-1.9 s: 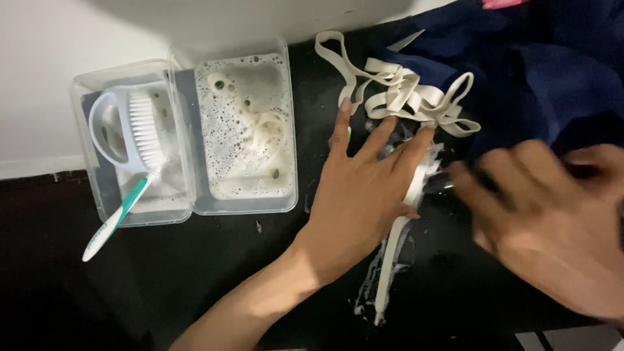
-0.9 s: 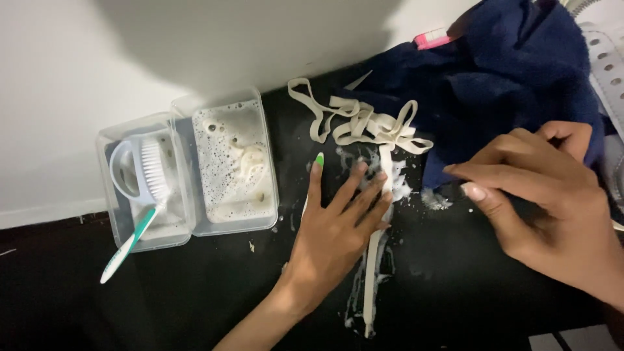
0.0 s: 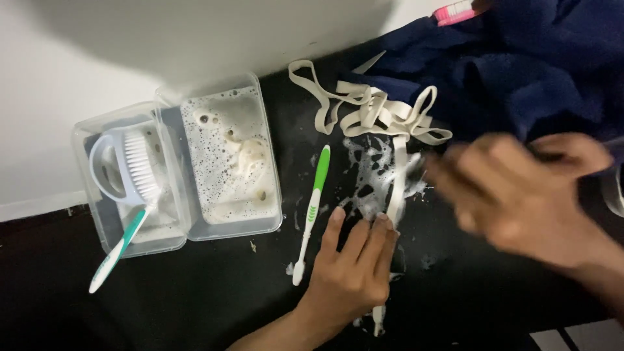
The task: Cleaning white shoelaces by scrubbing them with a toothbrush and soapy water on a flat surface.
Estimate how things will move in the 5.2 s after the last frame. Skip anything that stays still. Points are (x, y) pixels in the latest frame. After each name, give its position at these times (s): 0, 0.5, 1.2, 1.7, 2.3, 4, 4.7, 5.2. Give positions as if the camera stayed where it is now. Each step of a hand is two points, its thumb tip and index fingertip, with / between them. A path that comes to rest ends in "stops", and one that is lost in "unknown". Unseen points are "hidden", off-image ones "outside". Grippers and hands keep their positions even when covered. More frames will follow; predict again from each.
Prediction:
white flat shoelace: (392, 130) (393, 130) (370, 125) (383, 141) (406, 222) (366, 224) (337, 338) (279, 301)
black toothbrush: (517, 161) (472, 184) (384, 155) (160, 152) (153, 143) stops
left hand: (398, 236)/(389, 234) (398, 235)/(387, 238) (389, 251)/(397, 236) (349, 253)/(347, 263) (368, 339)/(379, 218) outside outside unknown
right hand: (464, 176)/(436, 156) (439, 191)/(416, 180) (367, 200)/(312, 187) (146, 201)/(109, 212) (417, 263)/(388, 232) (440, 298)/(407, 335) (449, 308)/(446, 332) (516, 181)/(502, 170)

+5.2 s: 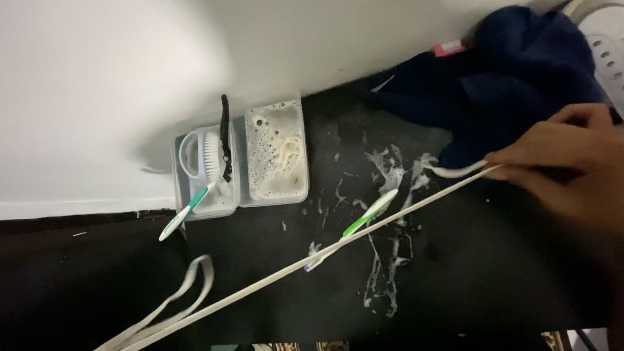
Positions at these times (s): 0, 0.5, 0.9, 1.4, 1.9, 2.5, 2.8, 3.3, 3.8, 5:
white flat shoelace: (302, 263) (290, 225) (374, 265) (296, 293) (260, 300) (298, 295) (339, 295) (332, 294) (362, 287) (370, 275)
lime green and white toothbrush: (353, 230) (353, 230) (353, 230) (353, 230) (348, 236) (456, 196) (463, 225) (405, 185) (447, 162) (461, 166)
right hand: (499, 172)/(486, 164) (479, 215)/(470, 213) (442, 334)/(408, 321) (428, 313)/(409, 297) (383, 230)/(361, 231) (448, 215)/(432, 186) (430, 238)/(405, 211) (395, 200)/(380, 161) (426, 166)/(428, 167) (404, 193)/(410, 189)

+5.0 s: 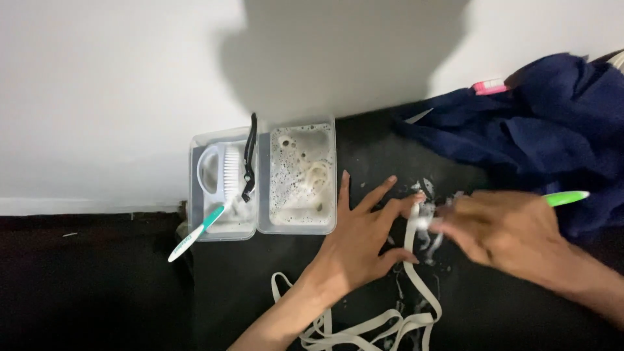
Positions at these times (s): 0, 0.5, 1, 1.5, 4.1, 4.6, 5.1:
lime green and white toothbrush: (502, 210) (496, 216) (519, 210) (498, 234) (469, 196) (452, 226) (477, 180)
left hand: (420, 259)/(417, 196) (419, 258)/(417, 197) (419, 258)/(417, 192) (416, 256)/(419, 195) (418, 302)/(411, 187) (421, 305)/(412, 189) (420, 299)/(403, 189)
right hand: (439, 231)/(443, 226) (436, 222)/(448, 218) (445, 218)/(461, 218) (443, 240)/(438, 232) (426, 240)/(414, 240) (421, 262)/(407, 263) (436, 197)/(424, 197)

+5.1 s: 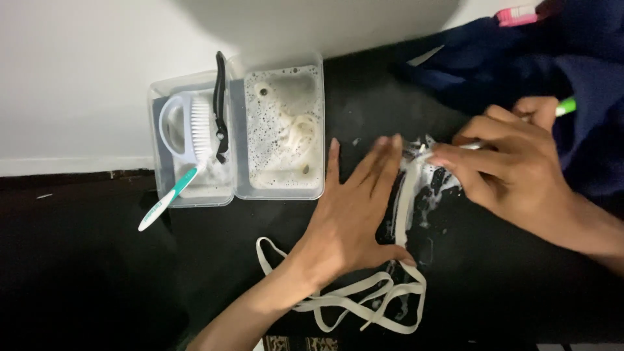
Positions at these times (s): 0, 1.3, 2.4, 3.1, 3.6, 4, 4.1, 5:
white flat shoelace: (385, 288) (388, 280) (390, 275) (387, 272) (388, 274) (386, 272) (384, 273) (412, 273)
lime green and white toothbrush: (492, 135) (459, 167) (496, 133) (455, 168) (455, 181) (477, 145) stops
left hand: (415, 263)/(404, 146) (415, 258)/(419, 134) (432, 223)/(426, 142) (410, 259)/(412, 126) (411, 259)/(415, 125) (411, 261)/(415, 128) (409, 259)/(411, 127) (426, 302)/(425, 265)
right hand: (442, 155)/(427, 156) (416, 207)/(428, 230) (426, 176)/(438, 187) (420, 203)/(418, 212) (462, 155)/(462, 185) (489, 126)/(480, 152) (423, 169)/(414, 173) (417, 175)/(423, 173)

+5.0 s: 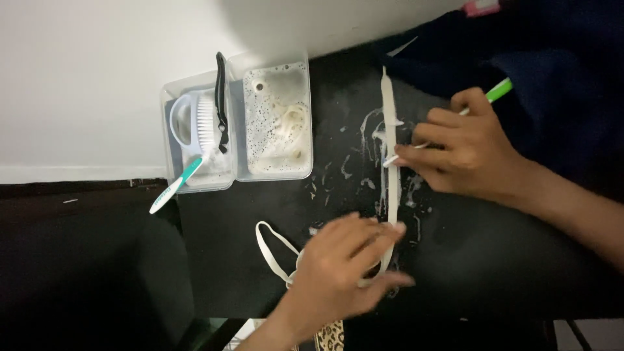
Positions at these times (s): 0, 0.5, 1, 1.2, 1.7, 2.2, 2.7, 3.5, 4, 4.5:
white flat shoelace: (390, 239) (337, 235) (345, 236) (358, 226) (408, 255) (399, 264) (423, 263) (396, 262) (392, 265) (392, 264)
lime green and white toothbrush: (449, 123) (444, 123) (450, 123) (451, 124) (452, 125) (452, 124) (473, 119) (471, 204) (471, 255) (476, 118)
left hand: (404, 267)/(400, 229) (292, 250)/(304, 215) (328, 223)/(302, 233) (360, 250)/(344, 250) (434, 325)/(439, 308) (438, 344)/(442, 316) (419, 237)/(414, 174) (400, 168)/(390, 111) (405, 177)/(404, 120) (409, 211)/(383, 105)
right hand: (395, 154)/(399, 150) (396, 149)/(399, 148) (401, 151)/(400, 148) (401, 151)/(402, 147) (398, 146)/(405, 149) (398, 148)/(404, 146) (433, 141)/(426, 131) (419, 231)/(408, 228) (417, 291)/(404, 284) (412, 131)/(393, 133)

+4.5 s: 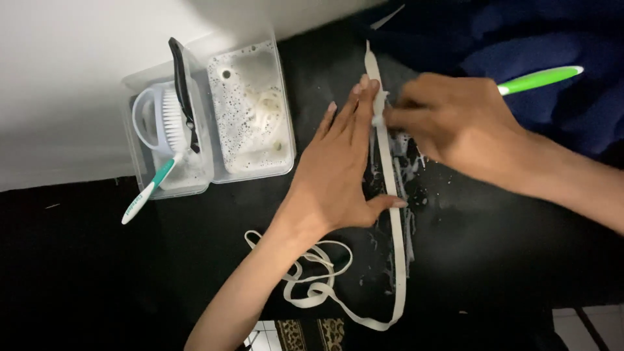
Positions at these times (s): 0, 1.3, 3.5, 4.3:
white flat shoelace: (390, 263) (388, 262) (383, 247) (383, 250)
lime green and white toothbrush: (480, 96) (473, 157) (455, 164) (462, 146)
left hand: (407, 202)/(372, 86) (379, 139)/(370, 84) (358, 141)/(379, 131) (350, 147)/(376, 132)
right hand: (406, 114)/(385, 118) (404, 186)/(395, 182) (411, 207)/(393, 222) (395, 207)/(397, 212)

